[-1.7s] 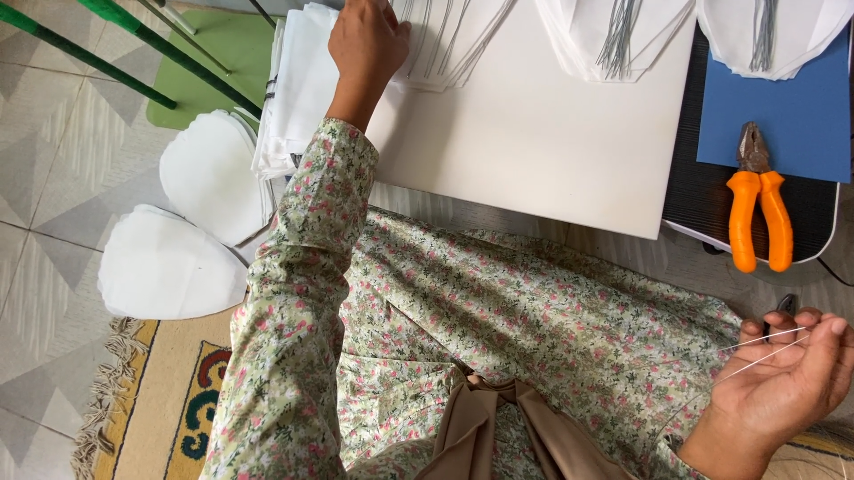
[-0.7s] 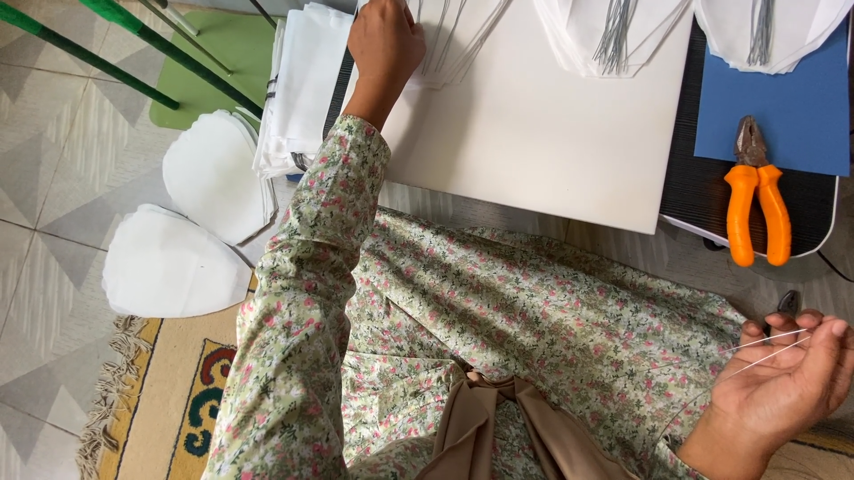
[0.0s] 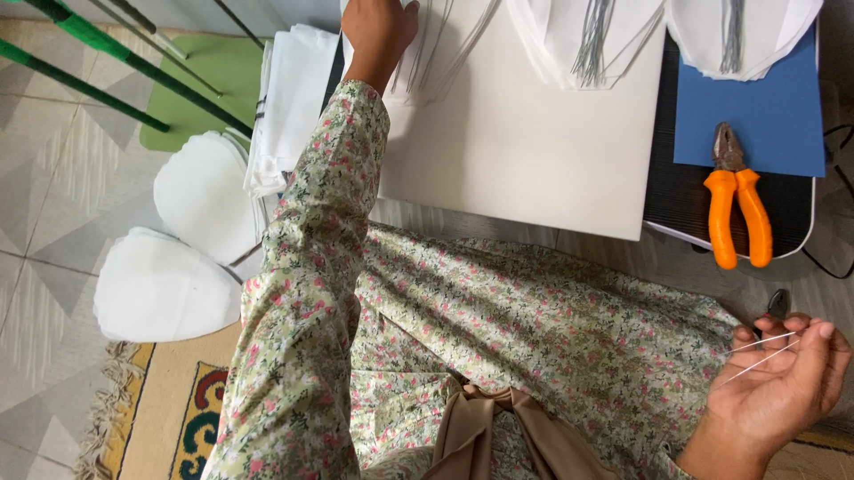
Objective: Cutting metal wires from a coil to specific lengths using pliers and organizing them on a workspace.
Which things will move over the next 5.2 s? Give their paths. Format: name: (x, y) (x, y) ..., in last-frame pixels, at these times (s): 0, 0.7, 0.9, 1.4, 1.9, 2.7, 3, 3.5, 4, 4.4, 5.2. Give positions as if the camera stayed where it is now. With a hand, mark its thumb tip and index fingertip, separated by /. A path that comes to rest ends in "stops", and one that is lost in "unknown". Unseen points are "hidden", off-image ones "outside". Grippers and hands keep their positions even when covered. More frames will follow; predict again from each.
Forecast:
pair of thin metal wires: (766, 349) (762, 346) (767, 349) (773, 359) (789, 377) (742, 325) (725, 332) (683, 295) (678, 309) stops
left hand: (410, 6)/outside (427, 15)/(415, 20) (412, 16)/(413, 17) (434, 13)/(434, 4) (463, 10)/(447, 12) (707, 340)/(745, 340) (704, 356)/(740, 338) (670, 331)/(691, 322) (666, 342)/(687, 333) stops
right hand: (826, 333)/(817, 329) (824, 328)/(818, 322) (828, 332)/(825, 326) (840, 344)/(834, 338) outside/(852, 357) (777, 280)/(777, 264) (760, 278)/(764, 263) (707, 277)/(707, 238) (694, 294)/(698, 273) (692, 290)/(706, 271) (700, 282)/(714, 266)

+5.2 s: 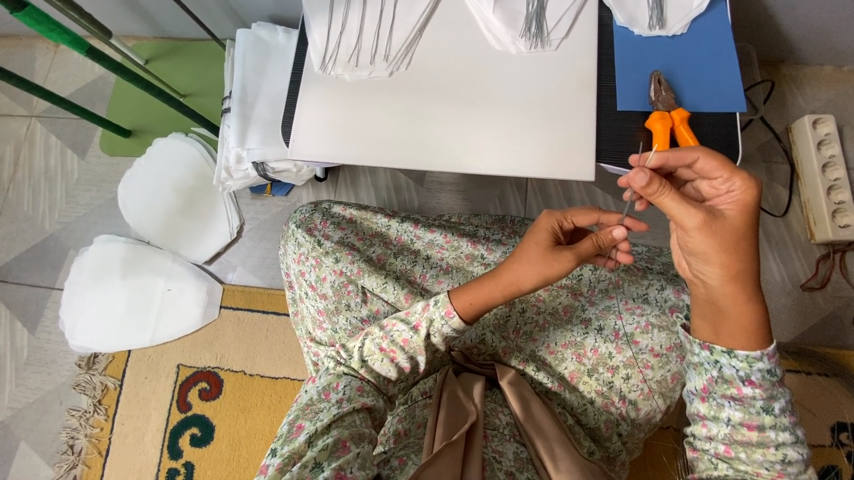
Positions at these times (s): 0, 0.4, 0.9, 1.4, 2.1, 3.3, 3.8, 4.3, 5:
pair of thin metal wires: (627, 208) (633, 201) (648, 190) (662, 192) (696, 224) (702, 211) (707, 213) (677, 197) (666, 209)
left hand: (619, 239)/(637, 227) (627, 231)/(643, 217) (643, 218)/(661, 204) (655, 224)/(673, 205) (683, 265)/(698, 250) (702, 235)/(716, 222) (714, 234)/(725, 223) (687, 222)/(698, 212) (670, 220)/(686, 201)
right hand: (638, 178)/(646, 162) (644, 169)/(652, 150) (658, 154)/(669, 127) (675, 151)/(685, 115) (737, 152)/(746, 137) unknown

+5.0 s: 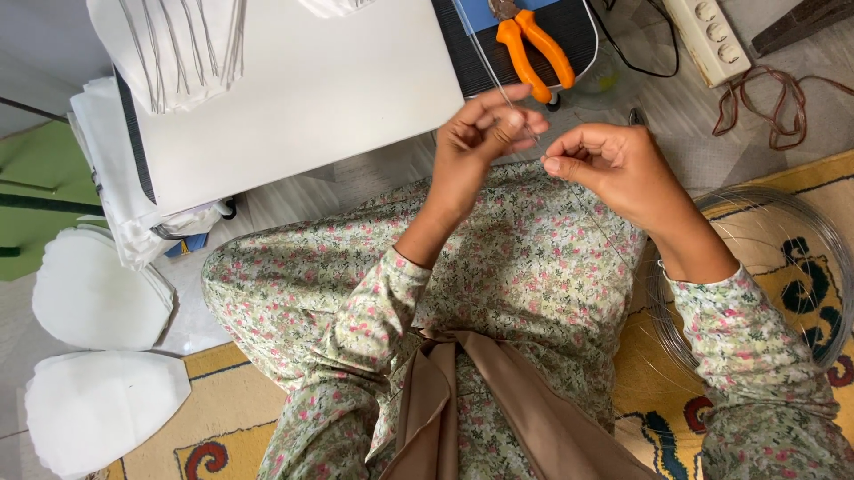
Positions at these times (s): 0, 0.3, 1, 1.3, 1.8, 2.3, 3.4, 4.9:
orange-handled pliers: (520, 33) (520, 33) (520, 33) (520, 33) (520, 33) (520, 33) (626, 40) (542, 211)
pair of thin metal wires: (510, 104) (493, 100) (472, 87) (452, 64) (460, 76) (427, 106) (414, 115) (387, 111)
left hand: (515, 113)/(522, 88) (480, 88)/(480, 55) (464, 78)/(459, 57) (448, 56)/(451, 41) (528, 140)/(528, 133) (509, 143)/(514, 145) (488, 149)/(512, 135) (488, 131)/(510, 121)
right hand: (552, 170)/(546, 160) (545, 172)/(537, 158) (542, 159)/(536, 150) (541, 155)/(536, 145) (534, 155)/(530, 153) (533, 158)/(525, 160) (625, 82)/(612, 44) (543, 237)/(524, 214)

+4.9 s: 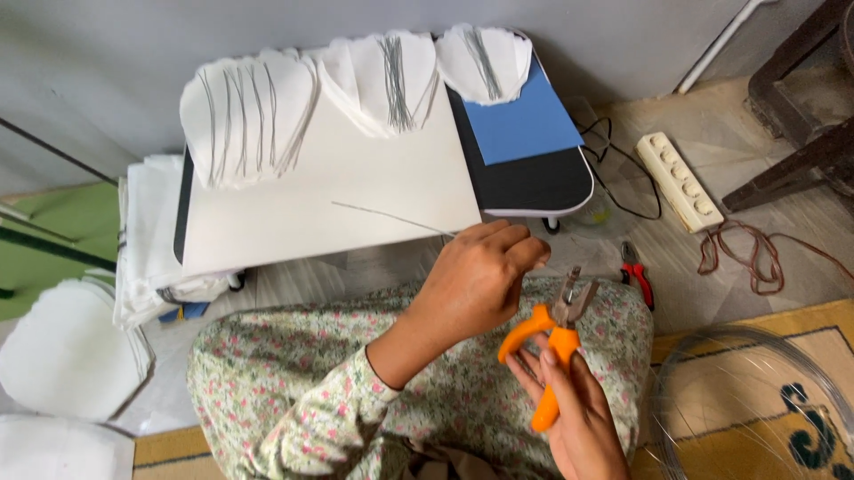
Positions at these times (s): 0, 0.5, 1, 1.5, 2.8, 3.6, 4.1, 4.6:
orange-handled pliers: (552, 336) (554, 314) (565, 310) (565, 311) (555, 295) (556, 293) (555, 308) (637, 315)
pair of thin metal wires: (434, 229) (430, 254) (444, 262) (452, 262) (446, 284) (448, 274) (454, 274) (437, 272)
left hand: (514, 260)/(533, 256) (524, 270)/(526, 269) (540, 269)/(544, 271) (543, 268)/(549, 269) (538, 263)/(536, 260) (530, 276)/(537, 263) (537, 279)/(538, 266) (508, 274)/(519, 262)
right hand: (551, 360)/(534, 334) (553, 336)/(536, 320) (554, 328)/(544, 312) (553, 329)/(545, 313) (534, 296)/(531, 289) (532, 284)/(529, 289) (533, 315)/(526, 308) (621, 325)/(594, 307)

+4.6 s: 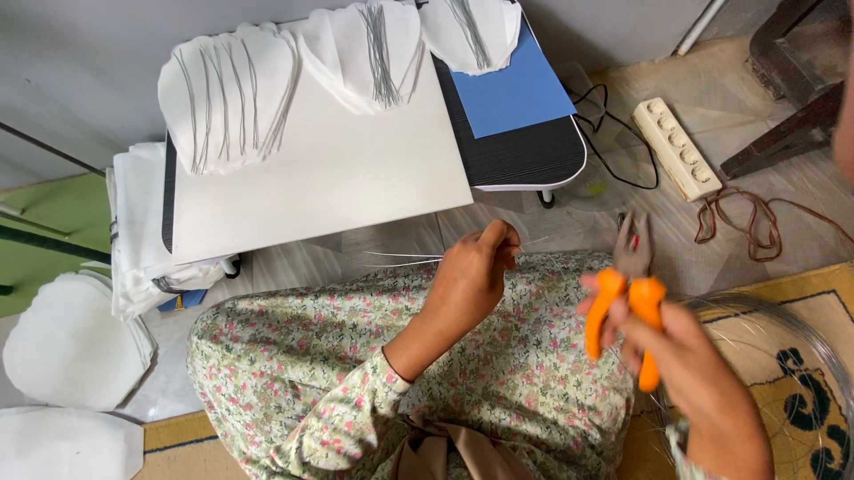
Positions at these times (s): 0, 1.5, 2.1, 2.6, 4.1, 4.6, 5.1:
orange-handled pliers: (628, 295) (538, 159) stops
pair of thin metal wires: (430, 259) (450, 233) (602, 273) (585, 258) (561, 178) (592, 220) (583, 232)
single thin wire piece: hidden hidden hidden hidden (526, 276) (338, 179) (343, 168)
left hand: (500, 259)/(511, 246) (532, 266)/(549, 258) (579, 290)/(588, 278) (570, 266)/(578, 262) (538, 168)/(545, 168) (342, 137)/(341, 135) (344, 111)/(330, 109)
right hand: (614, 305)/(588, 288) (607, 302)/(605, 283) (623, 287)/(625, 276) (604, 250)/(608, 241) (557, 150)/(559, 143) (600, 208)/(597, 202) (585, 225)/(587, 218)

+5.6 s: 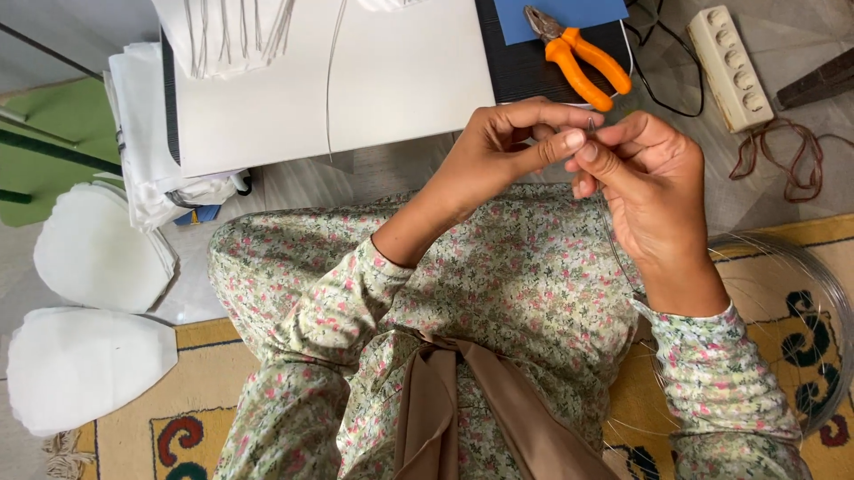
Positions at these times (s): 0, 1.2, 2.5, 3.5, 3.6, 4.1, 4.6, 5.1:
pair of thin metal wires: (594, 140) (576, 109) (546, 76) (460, 70) (471, 72) (485, 70) (494, 75) (507, 82)
left hand: (574, 148)/(590, 122) (559, 79)/(561, 57) outside (265, 50)/(240, 11) (209, 60)/(184, 20) (206, 79)/(207, 28) (227, 72)/(238, 21) (309, 73)/(302, 77)
right hand: (587, 151)/(602, 143) (584, 133)/(560, 128) (589, 119)/(550, 123) (474, 109)/(456, 105) (482, 105)/(465, 103) (492, 103)/(478, 102) (499, 103)/(486, 104) (510, 108)/(494, 108)

